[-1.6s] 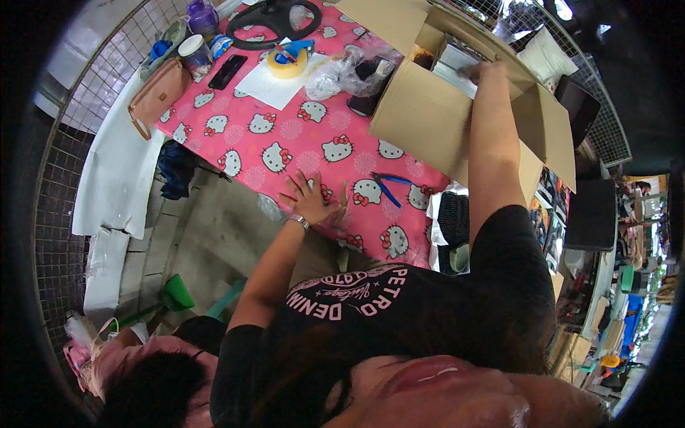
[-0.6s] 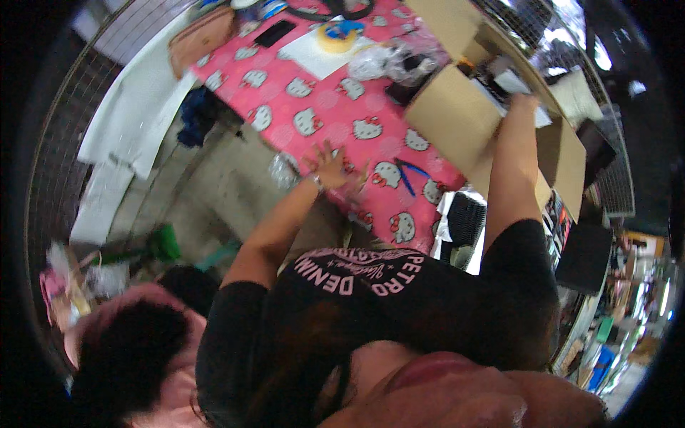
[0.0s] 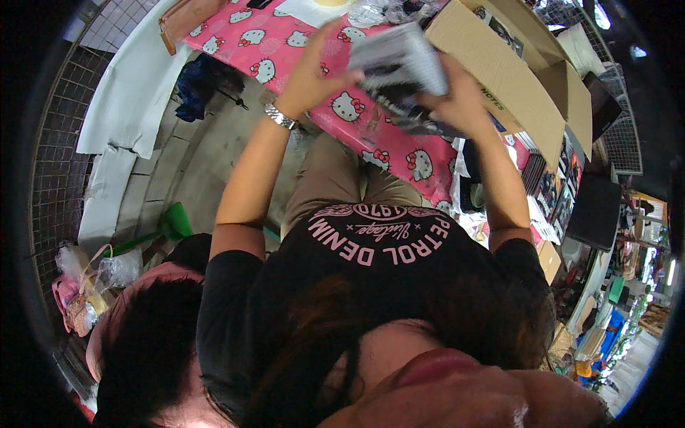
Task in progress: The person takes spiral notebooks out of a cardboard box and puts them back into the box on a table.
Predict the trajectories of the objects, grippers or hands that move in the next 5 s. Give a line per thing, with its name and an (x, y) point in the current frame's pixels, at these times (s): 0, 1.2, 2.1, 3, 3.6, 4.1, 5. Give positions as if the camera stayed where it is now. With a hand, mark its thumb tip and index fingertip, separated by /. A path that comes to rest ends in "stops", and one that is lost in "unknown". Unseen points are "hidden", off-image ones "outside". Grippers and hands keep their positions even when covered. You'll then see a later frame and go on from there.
stack of Warriors notebooks: (398, 73) (355, 118) (387, 145) (379, 150) (395, 143) (409, 153) (409, 153)
stack of Warriors notebooks: hidden hidden (497, 29) (498, 29) (516, 22) (516, 62) (410, 131)
blue-handled pliers: hidden (427, 111) (456, 117) stops
left hand: (357, 78)/(339, 23) (341, 108)/(337, 105) (385, 125)/(376, 113) (378, 128)/(369, 115) (387, 121)/(373, 109) (449, 71)/(444, 41) (383, 108)/(381, 114)
right hand: (423, 94)/(431, 60) (423, 124)/(428, 105) (487, 48)/(495, 51) (486, 52)/(492, 57) (528, 17)/(525, 14) (541, 93)/(534, 73) (483, 153)/(485, 145)

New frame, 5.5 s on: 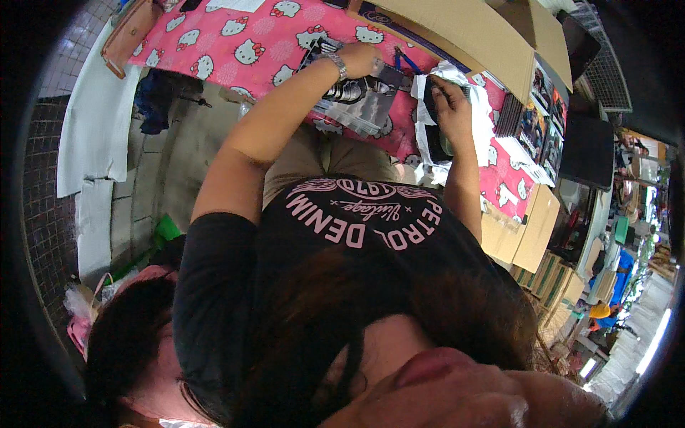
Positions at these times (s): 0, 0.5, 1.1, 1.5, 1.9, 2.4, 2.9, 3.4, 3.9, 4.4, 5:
Warriors spiral notebook: (355, 80) (359, 67) (355, 56) (346, 56) (354, 68) (358, 67) (363, 68) (361, 69) (358, 74) (364, 78) (366, 77)
dark green rubber pad: (452, 143) (452, 143) (452, 143) (452, 143) (452, 143) (452, 143) (452, 143) (452, 143) (452, 143) (452, 143) (440, 95)
left hand: (372, 67)/(380, 57) (362, 71)/(382, 60) (371, 49)/(393, 36) (362, 53)/(389, 38) (382, 57)/(404, 43) (396, 61)/(406, 49) (405, 69)/(409, 58) (391, 64)/(385, 40) (397, 82)/(383, 52) (398, 94)/(389, 67) (393, 100)/(390, 69)
right hand: (436, 90)/(434, 80) (433, 100)/(439, 85) (415, 75)/(424, 61) (389, 111)/(394, 91) (394, 93)/(417, 65) (427, 71)/(427, 58) (422, 82)/(429, 74) (427, 83)/(427, 70) (426, 92)/(423, 79) (451, 106)/(456, 99) (460, 107)/(435, 81)

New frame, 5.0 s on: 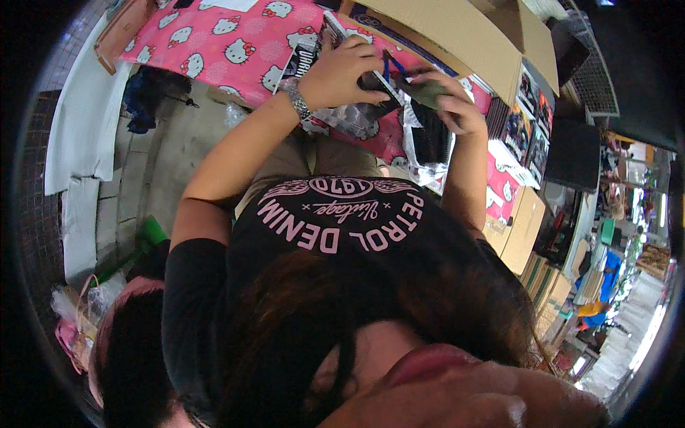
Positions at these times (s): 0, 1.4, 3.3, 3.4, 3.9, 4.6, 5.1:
Warriors spiral notebook: (353, 77) (359, 72) (343, 60) (347, 58) (350, 67) (304, 50) (232, 63)
blue-handled pliers: (392, 64) hidden hidden hidden (365, 94) (382, 102) (379, 131)
dark green rubber pad: (426, 94) (418, 72) (448, 114) stops
left hand: (379, 100)/(377, 70) (375, 83)/(372, 50) (315, 51)/(313, 40) (316, 51)/(315, 39) (318, 59)/(316, 53) (261, 50)/(261, 45) (206, 82)/(203, 78)
right hand: (446, 106)/(421, 81) (418, 83)/(398, 63) (392, 69)/(408, 62) (382, 73)/(396, 68) (363, 109)/(375, 77) (390, 85)/(376, 79) (423, 96)/(424, 92)

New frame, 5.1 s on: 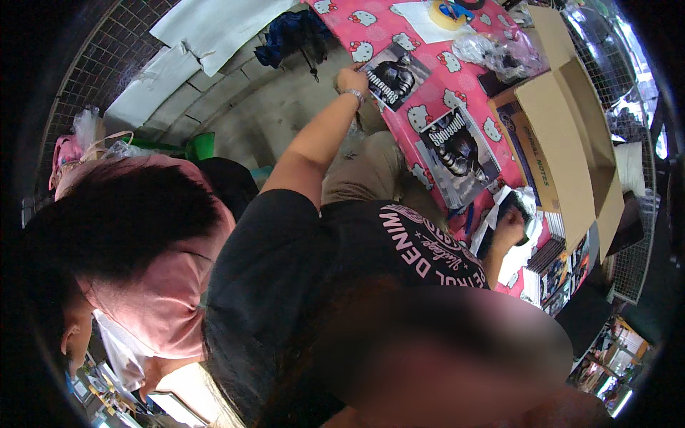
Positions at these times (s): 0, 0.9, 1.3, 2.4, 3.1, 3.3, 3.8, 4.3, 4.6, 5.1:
Warriors spiral notebook: (458, 154) (468, 160) (474, 157) (488, 155) (485, 154) (488, 159) (485, 151) (485, 153) (484, 150) (485, 157)
left hand: (364, 71)/(363, 66) (488, 161)/(492, 158) (500, 165)/(514, 161) (511, 196)/(518, 194) (505, 194)/(521, 198) (510, 199)/(524, 203) (509, 197)/(516, 184) (506, 196)/(514, 182) (503, 194)/(511, 182) (490, 196)/(503, 181)
right hand: (509, 211)/(511, 208) (503, 214)/(511, 215) (518, 222)/(522, 222) (519, 209)/(524, 200) (513, 213)/(524, 205) (519, 215)/(530, 206) (520, 211)/(516, 204) (512, 211)/(518, 204) (518, 210)/(516, 198) (515, 224)/(519, 229)

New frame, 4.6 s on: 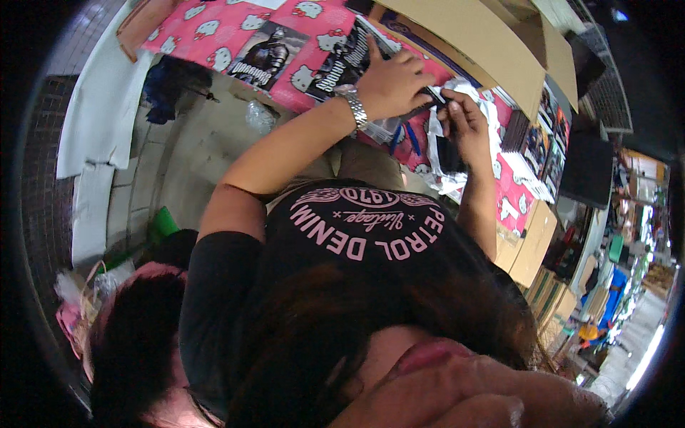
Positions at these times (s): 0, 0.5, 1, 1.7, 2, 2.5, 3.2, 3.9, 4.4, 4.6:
Warriors spiral notebook: (381, 68) (382, 76) (388, 77) (390, 77) (381, 81) (380, 81) (368, 81) (384, 70) (391, 69) (394, 68)
blue-handled pliers: (407, 135) (407, 135) (407, 135) (407, 135) (407, 135) (407, 135) (407, 135) (400, 135) (391, 112) (368, 90)
dark green rubber pad: hidden (473, 112) (444, 101) (454, 104) (426, 79) (436, 72) (401, 46) (477, 133) stops
left hand: (425, 99)/(426, 81) (412, 109)/(416, 87) (410, 111)/(410, 88) (411, 110)/(415, 80) (393, 85)/(395, 56) (394, 78)/(390, 48) (373, 53)/(377, 33) (357, 50)/(354, 47) (363, 59)/(356, 52) (357, 62)/(358, 52)
right hand: (451, 105)/(442, 94) (464, 117)/(472, 118) (450, 115)/(436, 89) (466, 121)/(437, 86) (447, 98)/(425, 69) (450, 89)/(419, 57) (424, 60)/(401, 36) (397, 137)/(411, 118) (387, 127)/(399, 89) (370, 107)/(380, 66)

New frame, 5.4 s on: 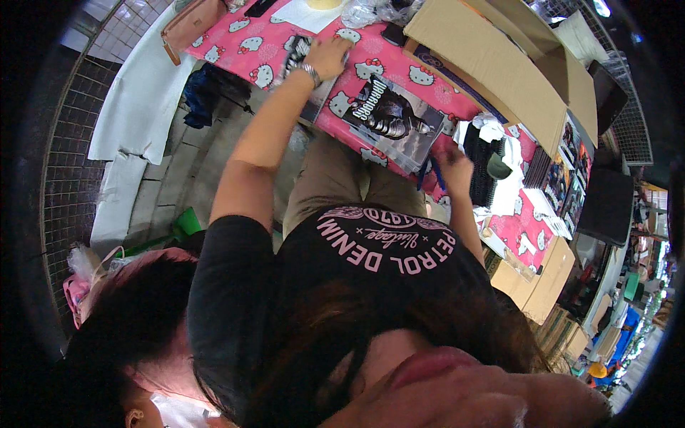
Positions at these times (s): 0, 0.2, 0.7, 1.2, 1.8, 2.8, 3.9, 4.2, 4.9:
Warriors spiral notebook: (394, 119) (394, 119) (394, 119) (406, 120) (402, 114) (401, 113) (405, 112) (415, 119) (415, 117)
dark green rubber pad: (499, 167) (499, 167) (499, 167) (499, 167) (499, 167) (499, 167) (499, 167) (497, 167) (464, 138)
left hand: (340, 58)/(346, 46) (319, 87)/(316, 68) (310, 82)/(302, 67) (422, 109)/(424, 107) (416, 123)/(432, 116) (438, 135)/(435, 121) (424, 127)/(431, 114) (433, 144)/(430, 120) (434, 147)/(433, 120)
right hand: (444, 153)/(447, 148) (473, 147)/(477, 144) (465, 145)/(476, 139) (495, 142)/(495, 142) (458, 148)/(459, 133) (459, 150)/(456, 136) (467, 143)/(460, 133) (484, 167)/(497, 164) (471, 149)/(463, 133)

